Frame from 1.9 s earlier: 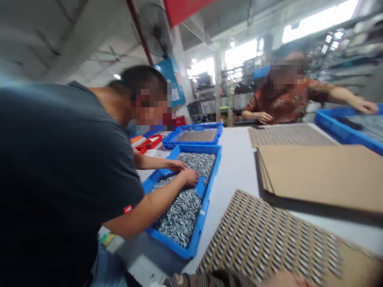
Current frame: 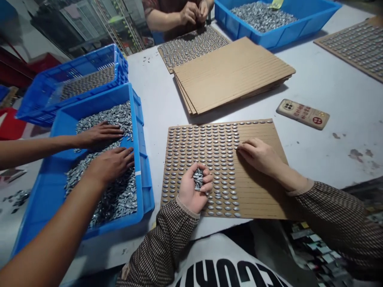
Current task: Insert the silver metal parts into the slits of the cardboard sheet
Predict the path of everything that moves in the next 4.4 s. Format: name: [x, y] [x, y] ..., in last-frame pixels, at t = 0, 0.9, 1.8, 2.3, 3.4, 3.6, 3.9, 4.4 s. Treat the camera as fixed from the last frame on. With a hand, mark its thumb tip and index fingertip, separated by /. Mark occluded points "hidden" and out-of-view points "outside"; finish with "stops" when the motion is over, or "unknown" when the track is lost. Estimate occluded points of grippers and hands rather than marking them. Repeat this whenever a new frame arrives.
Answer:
handful of silver metal parts: [198, 179] [175, 182] [196, 190] [195, 188] [189, 187] [190, 186] [197, 189] [205, 190]
oval silver metal part: hidden [218, 197] [240, 158] [235, 152] stops
oval silver metal part: hidden hidden hidden hidden [210, 194] [230, 177] [240, 160] [235, 154]
left hand: [197, 165]/[201, 169] [172, 167]/[173, 171] [198, 175]/[202, 179] [196, 173]/[200, 176] [188, 171]/[191, 173] [186, 171]/[191, 172] [196, 173]/[201, 176] [205, 174]/[210, 178]
right hand: [243, 151]/[238, 151] [230, 202]/[220, 197] [246, 160]/[241, 161] [240, 154]/[236, 156] [216, 198]/[213, 199] [235, 179]/[231, 179] [244, 161]/[242, 160] [238, 158]/[234, 157]

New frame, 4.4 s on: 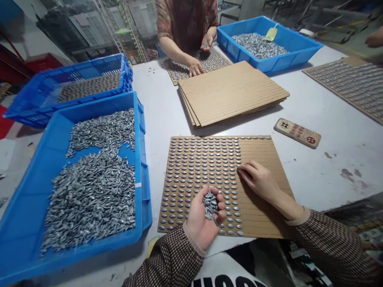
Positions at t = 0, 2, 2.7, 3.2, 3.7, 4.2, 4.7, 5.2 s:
handful of silver metal parts: [210, 205] hidden hidden [230, 212] [228, 212] [227, 209] [225, 209] [228, 210]
oval silver metal part: hidden hidden hidden [256, 178] [238, 172] stops
oval silver metal part: hidden hidden hidden hidden hidden hidden [236, 200] [242, 183]

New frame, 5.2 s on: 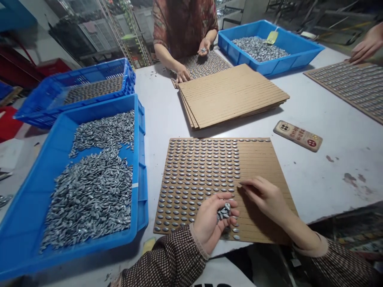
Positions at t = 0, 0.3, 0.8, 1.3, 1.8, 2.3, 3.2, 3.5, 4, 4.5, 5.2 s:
handful of silver metal parts: [224, 212] [228, 213] [224, 211] [224, 213] [231, 218] [226, 218] [226, 216] [225, 216] [227, 216] [224, 214] [225, 219]
oval silver metal part: hidden hidden hidden [231, 203] [237, 187] [237, 184] [239, 186] [239, 186] hidden hidden hidden
oval silver metal part: hidden hidden hidden hidden hidden hidden [239, 213] [241, 194] [238, 189] [239, 192] hidden
oval silver metal part: hidden hidden hidden hidden hidden hidden hidden hidden hidden [241, 211] [238, 195]
left hand: [227, 203]/[230, 197] [229, 200]/[230, 200] [231, 199]/[229, 202] [232, 202]/[234, 202] [232, 206]/[233, 203] [233, 201]/[233, 205] [240, 208]/[233, 211] [227, 203]/[231, 201] [235, 206]/[235, 203] [241, 214]/[236, 210] [234, 206]/[234, 206]
right hand: [246, 187]/[242, 185] [242, 183]/[237, 183] [244, 194]/[238, 190] [241, 211]/[231, 201] [246, 191]/[240, 189] [243, 188]/[237, 189] [245, 214]/[240, 217] [249, 198]/[242, 197] [243, 193]/[240, 195] [244, 213]/[240, 214] [247, 200]/[239, 199]

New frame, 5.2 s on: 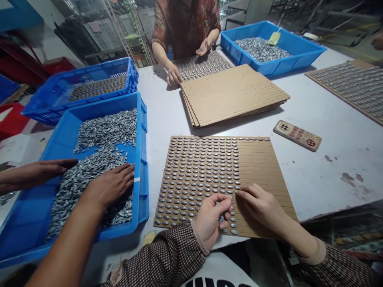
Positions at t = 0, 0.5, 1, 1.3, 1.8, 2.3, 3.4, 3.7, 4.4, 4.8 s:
handful of silver metal parts: [223, 214] [221, 211] [221, 216] [211, 204] [217, 208] [218, 208] [218, 210] [218, 211] [216, 204] [215, 209]
oval silver metal part: hidden hidden [230, 204] [245, 198] [237, 196] [237, 197] hidden hidden hidden hidden
left hand: [232, 201]/[231, 202] [234, 203]/[228, 201] [237, 209]/[230, 206] [216, 188]/[220, 189] [221, 191]/[221, 192] [224, 195]/[225, 192] [225, 196]/[225, 193] [228, 199]/[230, 195] [221, 196]/[221, 191] [225, 194]/[227, 192]
right hand: [245, 197]/[237, 196] [245, 203]/[239, 199] [239, 213]/[230, 204] [252, 205]/[247, 200] [245, 202]/[235, 200] [245, 204]/[234, 200] [246, 208]/[237, 206] [246, 208]/[237, 206] [252, 215]/[244, 211] [245, 213]/[239, 211]

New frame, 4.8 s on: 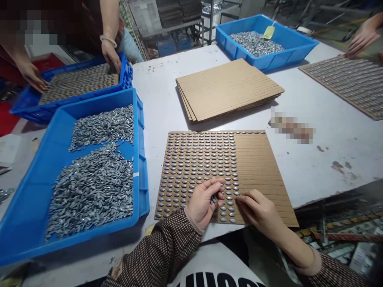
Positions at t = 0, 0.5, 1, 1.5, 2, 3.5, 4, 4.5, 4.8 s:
handful of silver metal parts: [214, 199] [219, 201] [220, 204] [204, 196] [212, 210] hidden hidden [211, 227] [229, 258]
oval silver metal part: hidden hidden [237, 203] [250, 203] [237, 204] hidden hidden hidden hidden
left hand: [223, 184]/[225, 182] [230, 191]/[229, 188] [238, 202]/[233, 199] [208, 185]/[215, 183] [216, 195]/[219, 196] unknown
right hand: [242, 202]/[236, 201] [242, 201]/[236, 203] [247, 212]/[238, 206] [256, 209]/[251, 206] [244, 209]/[236, 207] unknown

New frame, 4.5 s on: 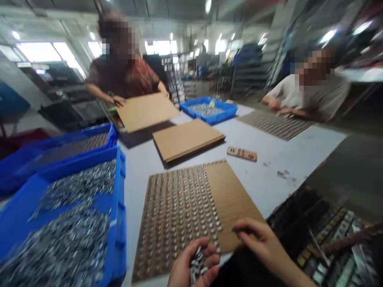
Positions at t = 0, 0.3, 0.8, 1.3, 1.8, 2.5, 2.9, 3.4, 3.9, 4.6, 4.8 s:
handful of silver metal parts: [198, 265] outside outside [213, 276] [214, 280] outside outside [215, 282] outside stops
oval silver metal part: hidden hidden hidden hidden [229, 272] [225, 242] [226, 242] [225, 243] [225, 243] hidden hidden
oval silver metal part: hidden hidden hidden hidden hidden hidden hidden [229, 272] [229, 267] [228, 250] [227, 248]
left hand: [203, 248]/[210, 248] [226, 276]/[227, 273] [222, 268]/[229, 266] [225, 266]/[226, 266] [232, 274]/[227, 274] [227, 271]/[226, 272] [224, 268]/[230, 271] [227, 271]/[227, 272] [228, 271]/[232, 272] [231, 276]/[230, 270] [230, 269]/[231, 263]
right hand: [237, 234]/[233, 233] [234, 236]/[230, 236] [231, 239]/[226, 239] [233, 243]/[228, 240] [235, 277]/[230, 280] [238, 247]/[226, 247] [237, 249]/[225, 247] [239, 265]/[229, 258] [244, 276]/[230, 264] [239, 255]/[229, 254] [240, 266]/[226, 254]

